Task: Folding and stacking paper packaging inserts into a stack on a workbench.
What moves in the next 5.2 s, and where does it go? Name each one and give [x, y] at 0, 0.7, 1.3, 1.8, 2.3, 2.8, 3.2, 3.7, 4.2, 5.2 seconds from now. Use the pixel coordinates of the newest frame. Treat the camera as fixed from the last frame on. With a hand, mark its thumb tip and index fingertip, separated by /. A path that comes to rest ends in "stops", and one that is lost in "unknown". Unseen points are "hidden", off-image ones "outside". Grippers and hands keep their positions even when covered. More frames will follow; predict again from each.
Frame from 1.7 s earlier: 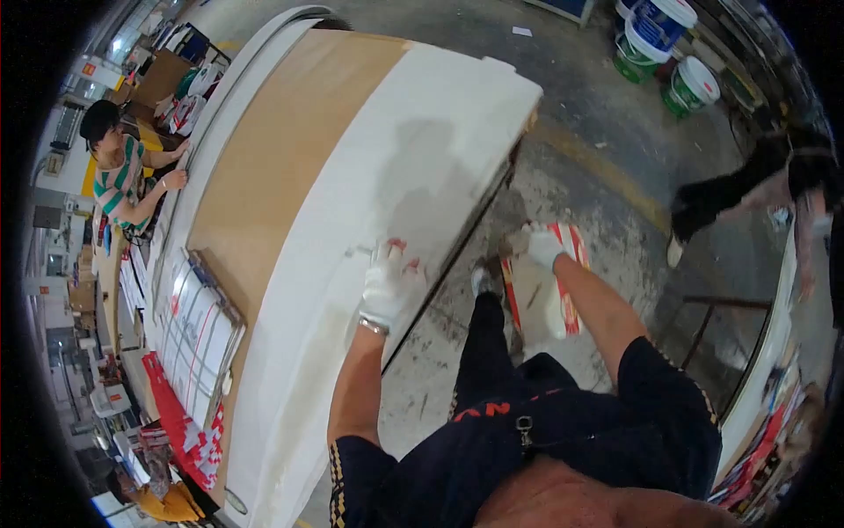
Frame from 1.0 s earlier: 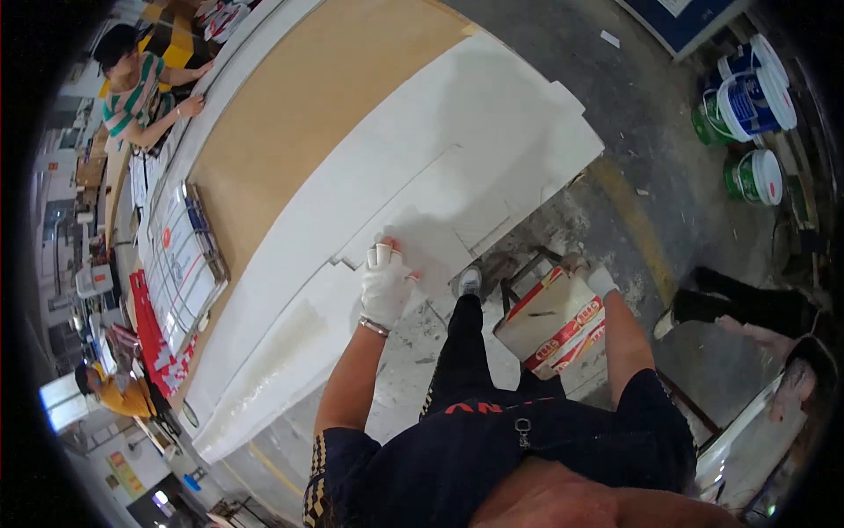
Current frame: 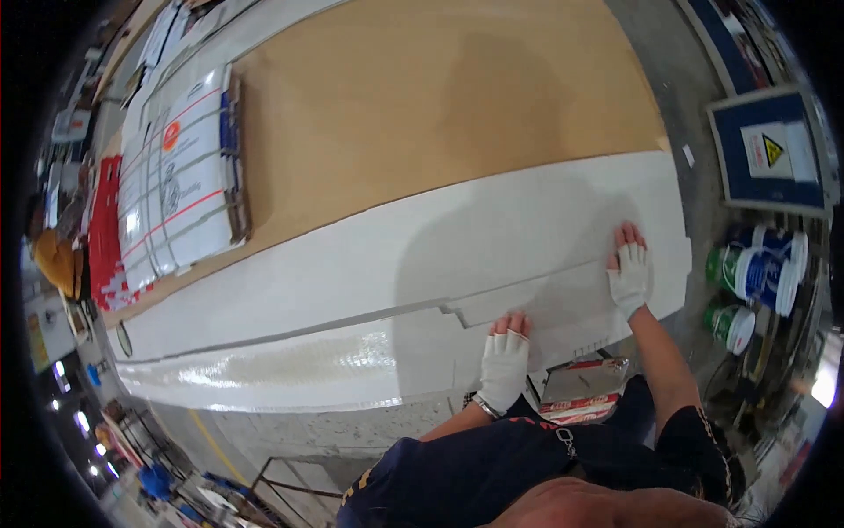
red-and-white printed carton blank: [574, 293] [574, 293] [574, 293] [574, 293] [614, 249] [627, 256] [632, 247] [620, 242] [595, 227] [662, 195]
left hand: [525, 356]/[527, 319] [526, 342]/[527, 311] [551, 327]/[552, 304] [560, 316]/[561, 295] [560, 318]/[558, 301] [567, 323]/[567, 299] [583, 332]/[587, 304] [574, 298]/[571, 288] [619, 276]/[614, 270] [599, 268]/[605, 244]
right hand: [610, 259]/[617, 228] [614, 248]/[620, 219] [671, 273]/[679, 249] [678, 277]/[677, 262] [668, 282]/[670, 264] [691, 289]/[689, 272] [696, 260]/[696, 253] [674, 278]/[675, 264] [672, 245]/[687, 223] [650, 258]/[646, 252]

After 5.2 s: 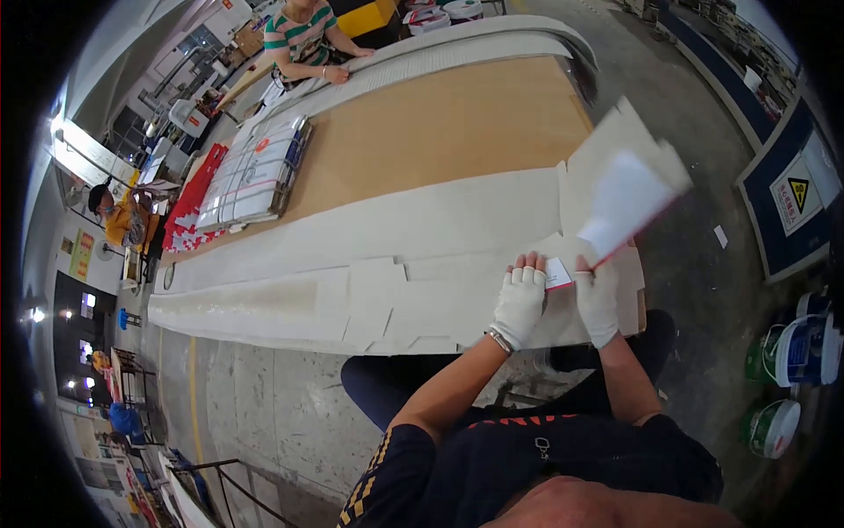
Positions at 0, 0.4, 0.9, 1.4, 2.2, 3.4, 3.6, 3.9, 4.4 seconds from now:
red-and-white printed carton blank: [600, 205] [509, 210] [536, 226] [534, 227] [531, 234] [540, 227] stops
left hand: [541, 290]/[538, 257] [541, 314]/[524, 268] [444, 316]/[446, 307] [465, 292]/[463, 261] [414, 326]/[421, 291] [487, 305]/[482, 262] stops
right hand: [580, 261]/[580, 259] [585, 248]/[567, 219] [610, 266]/[590, 241] [592, 281]/[572, 255] [532, 311]/[515, 282] [541, 287]/[521, 273] [541, 293]/[521, 279] [540, 295]/[521, 279] [542, 300]/[524, 283]

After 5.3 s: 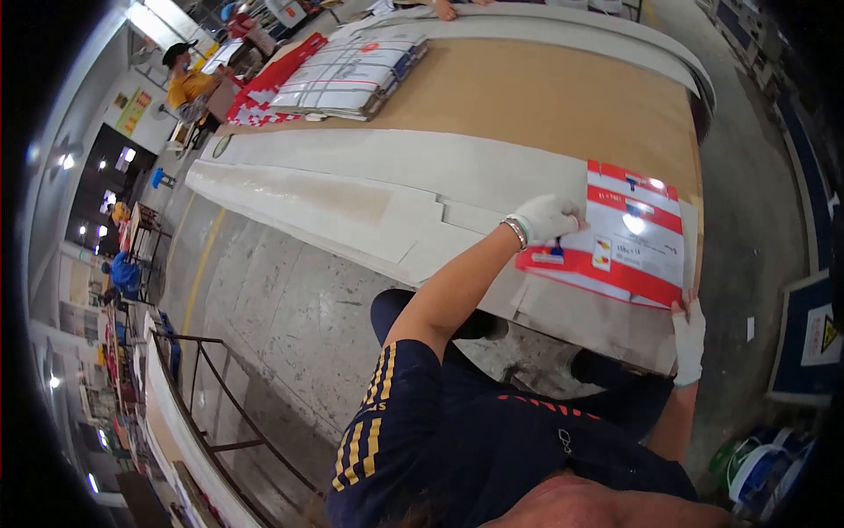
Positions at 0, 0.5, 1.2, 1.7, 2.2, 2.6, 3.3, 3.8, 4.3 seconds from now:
red-and-white printed carton blank: [622, 238] [568, 97] [465, 89] [462, 89] [418, 88] [409, 89] stops
left hand: [581, 227]/[578, 226] [556, 157]/[546, 151] [361, 114]/[363, 112] [354, 102]/[362, 105] [360, 111]/[368, 112] [370, 122]/[374, 118] [478, 277]/[477, 242] [283, 301]/[301, 263] [548, 308]/[544, 284]
right hand: [678, 302]/[688, 284] [571, 197]/[582, 181] [499, 121]/[505, 124] [492, 128]/[503, 117] [411, 110]/[433, 103] [512, 132]/[523, 120] [684, 304]/[702, 287] [666, 297]/[681, 272] [672, 339]/[687, 312]

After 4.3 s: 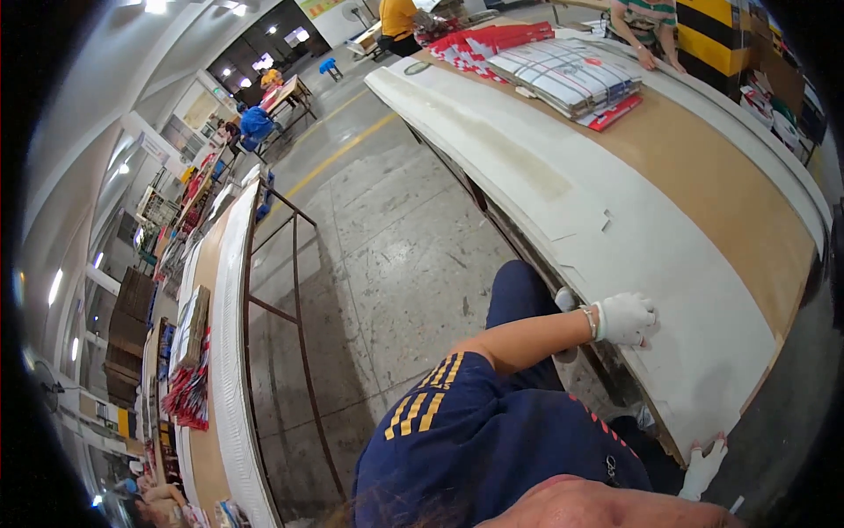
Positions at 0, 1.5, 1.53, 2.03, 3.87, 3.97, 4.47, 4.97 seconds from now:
red-and-white printed carton blank: [679, 350] [691, 349] [692, 350] [695, 347] [715, 346] [716, 345] [725, 354] [692, 288]
left hand: [640, 348]/[647, 328] [636, 353]/[639, 333] [635, 356]/[638, 335] [637, 359]/[641, 329] [685, 373]/[691, 357] [683, 383]/[702, 356] [693, 383]/[713, 360] [672, 367]/[681, 338]
right hand: [699, 447]/[723, 432] [721, 458]/[731, 437] [721, 458]/[731, 438] [714, 454]/[723, 434] [728, 411]/[744, 415] [735, 404]/[752, 407] [704, 379]/[713, 372] [704, 352]/[710, 321]

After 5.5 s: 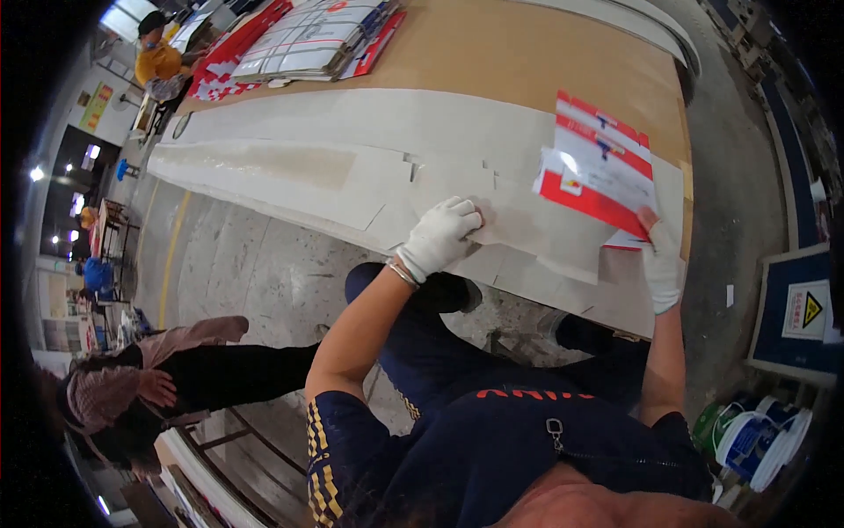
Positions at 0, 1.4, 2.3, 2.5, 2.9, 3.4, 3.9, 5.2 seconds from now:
red-and-white printed carton blank: [593, 178] [592, 187] [601, 186] [600, 183] [599, 183] [598, 184] [570, 183] [397, 44]
left hand: [473, 242]/[477, 228] [433, 225]/[447, 195] [496, 224]/[509, 178] [516, 236]/[526, 191] [516, 233]/[523, 193] [523, 230]/[522, 188] [543, 182]/[544, 177] [487, 254]/[469, 214]
right hand: [652, 244]/[645, 210] [562, 264]/[556, 225] [581, 236]/[562, 214] [575, 242]/[555, 219] [569, 248]/[552, 227] [573, 251]/[555, 231] [612, 279]/[603, 269] [415, 41]/[415, 41]

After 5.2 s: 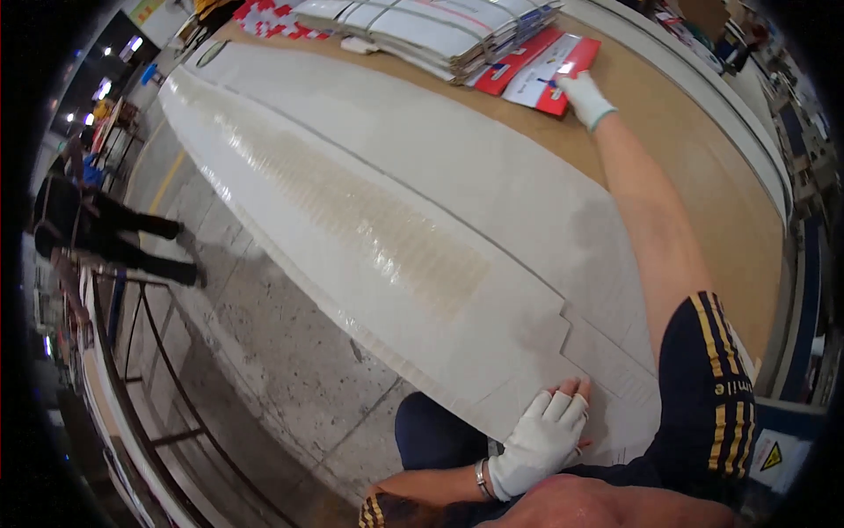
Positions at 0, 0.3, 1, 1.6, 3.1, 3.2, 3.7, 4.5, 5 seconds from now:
red-and-white printed carton blank: [551, 73] [571, 81] stops
red-and-white printed carton blank: [626, 376] [626, 376] [626, 376] [641, 408] [682, 368] [687, 374] [706, 374] [713, 335] [679, 335]
left hand: [581, 438]/[583, 390] [600, 421]/[594, 391] [602, 425]/[610, 401] [593, 429]/[605, 403] [663, 427]/[669, 411] [665, 430]/[676, 409] [683, 436]/[688, 420] [602, 421]/[605, 400] [577, 413]/[577, 407]
right hand: [567, 79]/[565, 78] [729, 299]/[722, 258] [653, 494]/[672, 479] [676, 509]/[693, 494] [739, 441]/[754, 424] [743, 444]/[759, 427] [680, 427]/[688, 410] [729, 397]/[742, 378] [692, 428]/[703, 407]

